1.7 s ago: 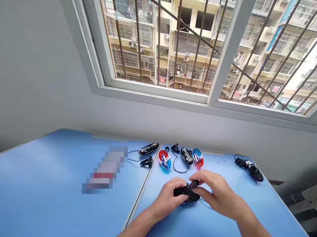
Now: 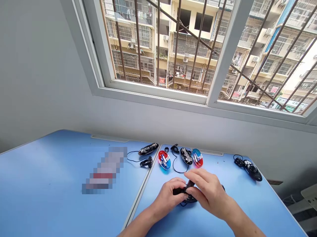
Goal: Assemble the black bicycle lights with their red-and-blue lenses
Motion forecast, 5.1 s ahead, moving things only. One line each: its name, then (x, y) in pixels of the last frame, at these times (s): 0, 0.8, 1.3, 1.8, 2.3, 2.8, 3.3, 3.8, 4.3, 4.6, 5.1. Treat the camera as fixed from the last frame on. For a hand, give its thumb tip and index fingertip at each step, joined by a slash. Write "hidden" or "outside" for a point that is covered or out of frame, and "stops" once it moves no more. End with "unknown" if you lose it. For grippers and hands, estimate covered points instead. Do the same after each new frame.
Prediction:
black-handled screwdriver: (190, 184) (192, 188) (193, 183) (209, 187) hidden hidden hidden (202, 187) stops
left hand: (189, 195)/(187, 198) (188, 195)/(188, 196) (185, 198)/(188, 197) (186, 196)/(190, 194) (187, 195)/(190, 190) (185, 197)/(190, 192) (186, 197)/(191, 192) (185, 197)/(190, 193) stops
right hand: (190, 187)/(183, 179) (196, 191)/(182, 183) (190, 185)/(188, 183) (211, 172)/(203, 174) (192, 186)/(188, 185) (192, 188)/(190, 191) (193, 189)/(187, 191) (193, 186)/(190, 190) (195, 188)/(192, 192) (196, 183)/(191, 183) (200, 190)/(197, 183)

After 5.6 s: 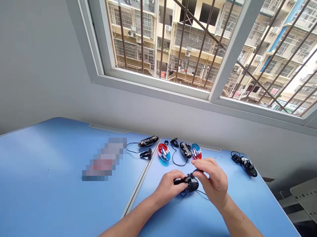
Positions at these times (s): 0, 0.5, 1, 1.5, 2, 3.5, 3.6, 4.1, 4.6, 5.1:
right hand: (196, 172)/(193, 167) (198, 178)/(194, 173) (196, 176)/(192, 172) (195, 175)/(190, 171) (193, 172)/(190, 165) (194, 177)/(190, 170) (195, 174)/(191, 170) (202, 175)/(193, 170) (201, 177)/(197, 173) (202, 180)/(194, 169)

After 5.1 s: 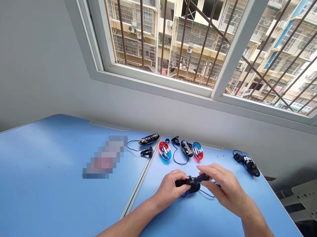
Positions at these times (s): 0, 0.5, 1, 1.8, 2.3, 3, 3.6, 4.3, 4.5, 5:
right hand: (205, 181)/(197, 170) (200, 184)/(200, 177) (207, 185)/(197, 181) (203, 182)/(193, 177) (206, 183)/(195, 174) (204, 180)/(199, 174) (202, 175)/(198, 170) (198, 177)/(197, 173) (198, 181)/(192, 173) (197, 178)/(197, 175)

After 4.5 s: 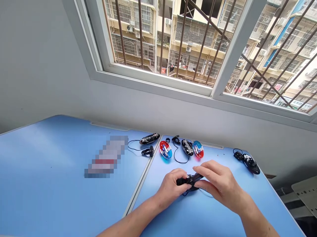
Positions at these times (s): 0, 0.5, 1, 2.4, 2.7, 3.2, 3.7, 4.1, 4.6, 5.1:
black-handled screwdriver: (197, 177) (199, 173) (201, 177) (204, 175) (205, 173) (205, 168) (201, 171) (197, 175) (197, 175) (205, 181)
black mounting bracket: (184, 180) (184, 180) (185, 181) (185, 180) (185, 179) (185, 175) (189, 171) (187, 172) (188, 171) (192, 164)
black bicycle light with cable: (192, 186) (192, 185) (193, 186) (193, 184) (193, 183) (191, 182) (187, 182) stops
left hand: (190, 185)/(187, 185) (189, 185)/(188, 185) (189, 186)/(190, 184) (186, 185)/(191, 181) (186, 185)/(191, 180) (185, 179)/(191, 172) (189, 176)/(190, 171) (190, 176)/(191, 172) (191, 174)/(191, 172) (189, 166)/(192, 170)
right hand: (199, 179)/(193, 171) (198, 176)/(198, 173) (202, 180)/(200, 178) (197, 174)/(193, 174) (197, 171)/(194, 172) (196, 167)/(193, 166) (194, 170)/(190, 166) (191, 172)/(186, 170) (189, 173)/(185, 171) (196, 157)/(193, 168)

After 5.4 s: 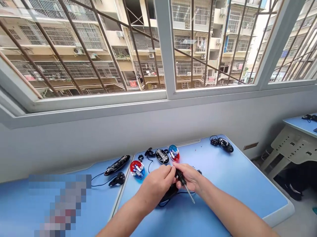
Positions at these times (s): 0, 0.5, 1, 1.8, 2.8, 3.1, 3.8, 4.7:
black-handled screwdriver: (183, 182) (196, 161) (199, 162) hidden hidden hidden hidden (171, 186)
black mounting bracket: (174, 171) (158, 173) (153, 176) (152, 178) (158, 190) (156, 188) stops
left hand: (171, 175)/(179, 173) (161, 177)/(159, 176) (157, 179)/(157, 177) (155, 180)/(156, 181) (161, 194)/(163, 189) (159, 194)/(162, 189) (159, 192)/(160, 191) (158, 195)/(162, 186)
right hand: (170, 161)/(169, 173) (188, 161)/(188, 157) (191, 164)/(191, 160) unknown

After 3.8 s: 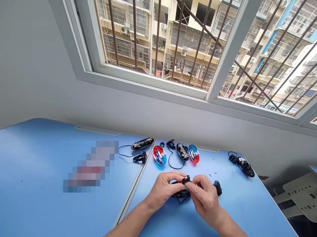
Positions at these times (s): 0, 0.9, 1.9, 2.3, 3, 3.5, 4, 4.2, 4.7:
black-handled screwdriver: hidden (202, 185) (200, 183) (200, 184) (200, 185) (199, 185) (198, 186) (198, 185) (214, 191)
black mounting bracket: (185, 180) (187, 179) (183, 182) (181, 183) stops
black bicycle light with cable: (181, 192) (181, 192) (181, 192) (187, 190) stops
left hand: (187, 186)/(188, 185) (185, 188)/(190, 181) (180, 190)/(188, 184) (183, 193)/(189, 187) (184, 191)/(187, 188) (184, 188)/(189, 189) (183, 188)/(189, 187) (184, 187)/(188, 188) (184, 188)/(185, 190)
right hand: (194, 187)/(184, 182) (191, 180)/(187, 180) (190, 181)/(187, 182) (189, 182)/(187, 183) (189, 181)/(186, 183) (188, 182)/(184, 182) (187, 182)/(184, 183) (187, 182)/(182, 183) (207, 182)/(199, 169)

